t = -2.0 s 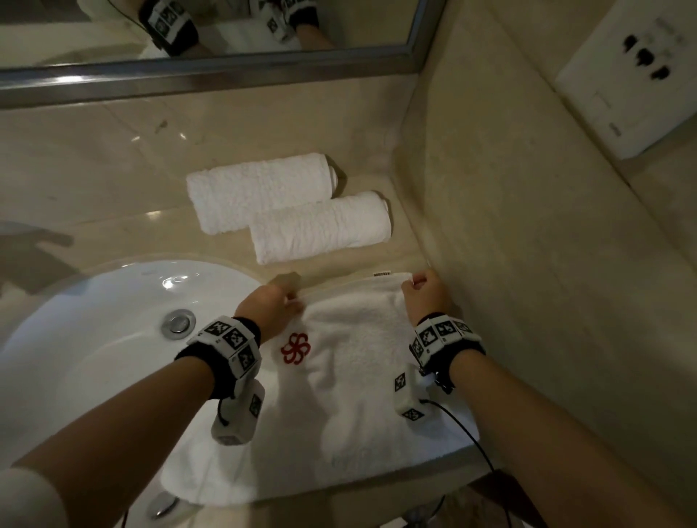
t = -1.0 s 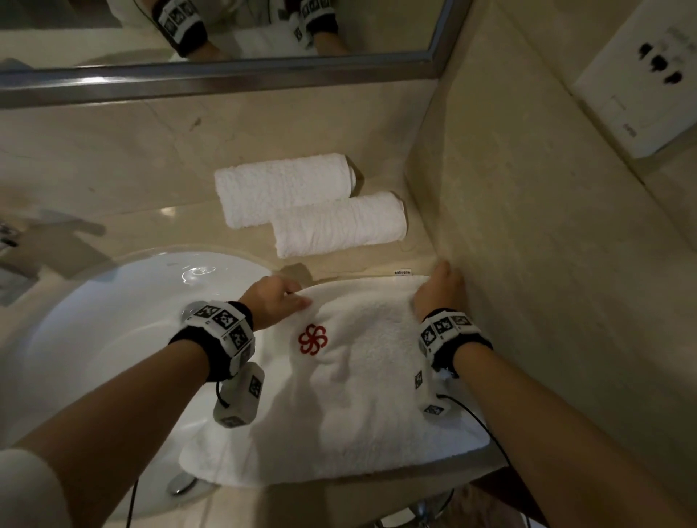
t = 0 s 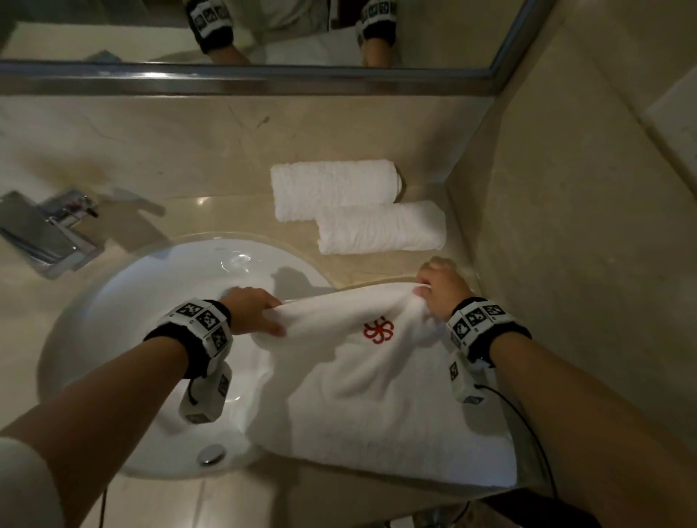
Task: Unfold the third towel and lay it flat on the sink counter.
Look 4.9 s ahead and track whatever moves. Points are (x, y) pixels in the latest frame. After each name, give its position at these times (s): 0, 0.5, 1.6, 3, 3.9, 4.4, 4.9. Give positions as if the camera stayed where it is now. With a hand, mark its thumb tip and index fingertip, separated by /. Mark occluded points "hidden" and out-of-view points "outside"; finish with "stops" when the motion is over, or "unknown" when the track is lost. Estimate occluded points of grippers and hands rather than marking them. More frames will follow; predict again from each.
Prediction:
white towel with red flower logo: (381, 386) (362, 386) (360, 385) (376, 375) (347, 379) (304, 409) outside
left hand: (288, 332)/(285, 316) (275, 315)/(268, 301) (253, 318)/(257, 313) (249, 296)/(250, 297) (170, 301)/(170, 298) outside unknown
right hand: (414, 286)/(418, 285) (288, 303)/(287, 277) (262, 297)/(263, 299) (478, 299)/(476, 292) (458, 295)/(462, 294) (605, 315)/(589, 293) unknown

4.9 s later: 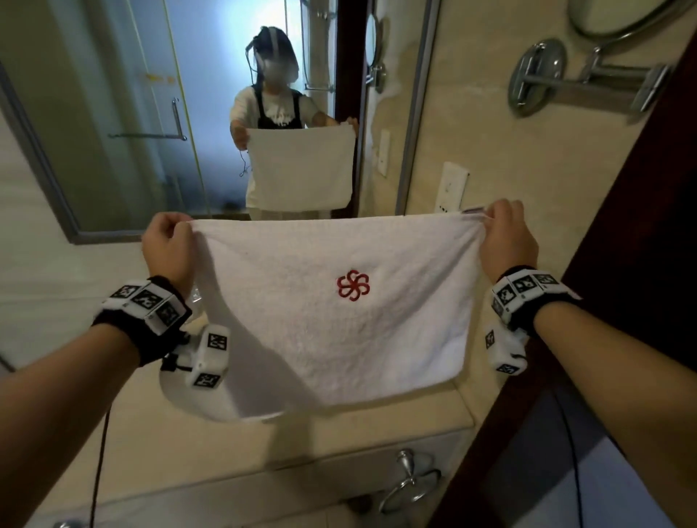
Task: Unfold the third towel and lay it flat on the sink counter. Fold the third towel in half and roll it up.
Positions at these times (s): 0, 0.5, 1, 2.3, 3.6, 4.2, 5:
white towel with red flower logo: (332, 310) (353, 393) (354, 401) (361, 394) (406, 382) (400, 388) (376, 397)
left hand: (185, 229)/(196, 224) (253, 339)/(251, 342) (258, 344)/(255, 350) (267, 476)/(268, 471) (444, 411)/(442, 409) (372, 412)/(355, 410) (363, 346)/(362, 343)
right hand: (495, 221)/(489, 216) (430, 312)/(425, 307) (412, 319)/(408, 315) (376, 432)/(372, 409) (465, 409)/(460, 411) (446, 418)/(439, 409) (402, 372)/(403, 369)

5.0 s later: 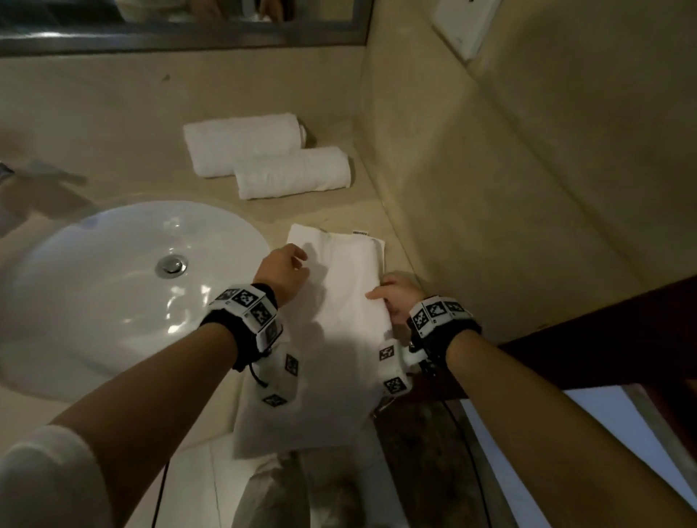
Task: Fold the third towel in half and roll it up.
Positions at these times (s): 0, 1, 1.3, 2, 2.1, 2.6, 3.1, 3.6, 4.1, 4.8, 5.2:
white towel with red flower logo: (327, 337) (331, 337) (324, 328) (315, 326) (314, 327) (313, 326) (313, 325) (311, 321) (314, 292) (315, 298) (320, 304)
left hand: (304, 268)/(304, 260) (332, 250)/(330, 236) (314, 239)/(306, 239) (276, 231)/(269, 233) (274, 228)/(264, 230) (271, 236)/(256, 227) (268, 268)/(271, 257) (257, 270)/(252, 268) (254, 244)/(244, 254) (274, 373)/(258, 380) (290, 405)/(256, 367)
right hand: (362, 299)/(364, 295) (386, 270)/(388, 274) (371, 247)/(370, 243) (360, 236)/(363, 230) (358, 233)/(364, 232) (361, 251)/(360, 247) (359, 236)/(366, 243) (345, 266)/(360, 267) (359, 240)/(363, 240) (385, 344)/(393, 351) (390, 332)/(400, 342)

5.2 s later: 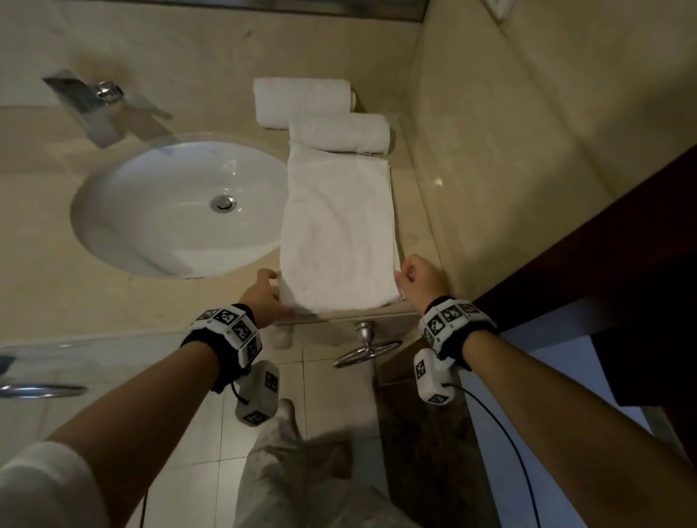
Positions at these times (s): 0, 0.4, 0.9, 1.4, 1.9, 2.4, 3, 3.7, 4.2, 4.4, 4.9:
white towel with red flower logo: (340, 232) (348, 242) (348, 240) (350, 242) (350, 240) (350, 247) (351, 247) (352, 230) (354, 227) (355, 227) (351, 236)
left hand: (298, 312)/(276, 278) (297, 321)/(284, 301) (299, 312)/(287, 306) (302, 321)/(296, 322) (280, 254)/(282, 263) (312, 177)/(288, 177) (320, 183)/(313, 183) (311, 186)/(283, 200) (323, 299)/(305, 281) (327, 304)/(314, 288) (317, 318)/(308, 297)
right hand: (397, 271)/(404, 278) (419, 281)/(421, 293) (391, 294)/(394, 295) (400, 312)/(413, 310) (396, 252)/(404, 268) (386, 182)/(389, 192) (382, 189)/(396, 196) (389, 192)/(404, 197) (408, 268)/(421, 276) (413, 280)/(417, 287) (397, 287)/(394, 276)

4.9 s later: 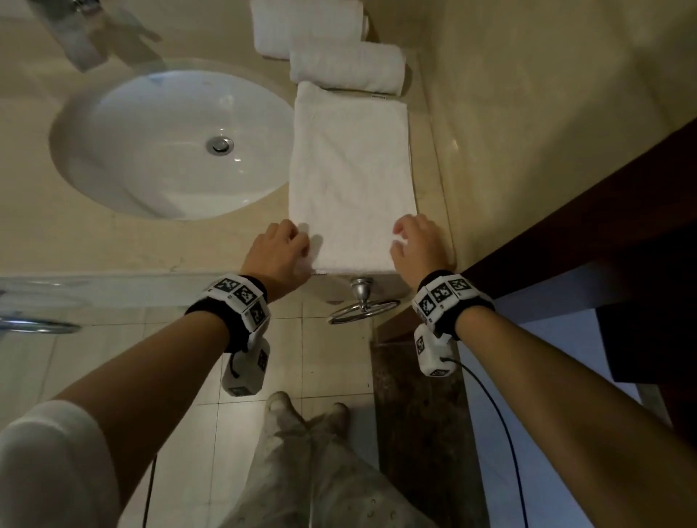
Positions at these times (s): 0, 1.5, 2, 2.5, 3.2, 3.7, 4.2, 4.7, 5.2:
white towel with red flower logo: (352, 183) (349, 185) (349, 183) (344, 196) (345, 195) (350, 192) (349, 194) (350, 192) (346, 187)
left hand: (310, 270)/(302, 247) (312, 276)/(306, 245) (309, 244)/(319, 228) (302, 231)/(302, 231) (316, 253)/(317, 229) (310, 249)/(313, 230) (310, 248)/(316, 229) (315, 246)/(316, 226) (317, 246)/(317, 228)
right hand: (398, 242)/(396, 230) (375, 246)/(372, 233) (387, 271)/(374, 249) (377, 237)/(377, 240) (389, 201)/(399, 217) (394, 172)/(396, 166) (384, 155)/(397, 167) (402, 154)/(409, 152) (338, 204)/(348, 208)

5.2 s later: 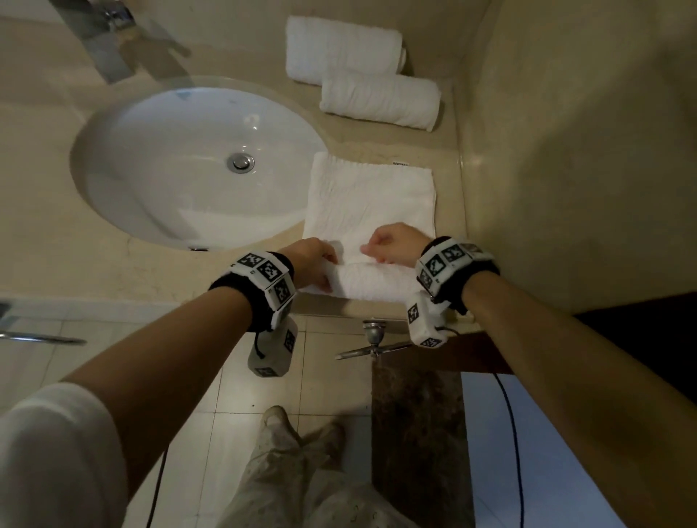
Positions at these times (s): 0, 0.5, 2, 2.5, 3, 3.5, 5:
white towel with red flower logo: (368, 231) (370, 238) (370, 250) (367, 247) (369, 249) (368, 229) (402, 157)
left hand: (333, 290)/(334, 269) (331, 265)/(325, 253) (333, 281)/(326, 241) (345, 253)/(343, 233) (350, 263)/(334, 239) (331, 247)/(340, 201) (380, 106)/(376, 69)
right hand: (359, 249)/(369, 253) (382, 287)/(382, 258) (373, 252)/(377, 255) (380, 275)/(386, 237) (376, 246)/(384, 234) (377, 261)/(380, 203) (396, 178)/(425, 143)

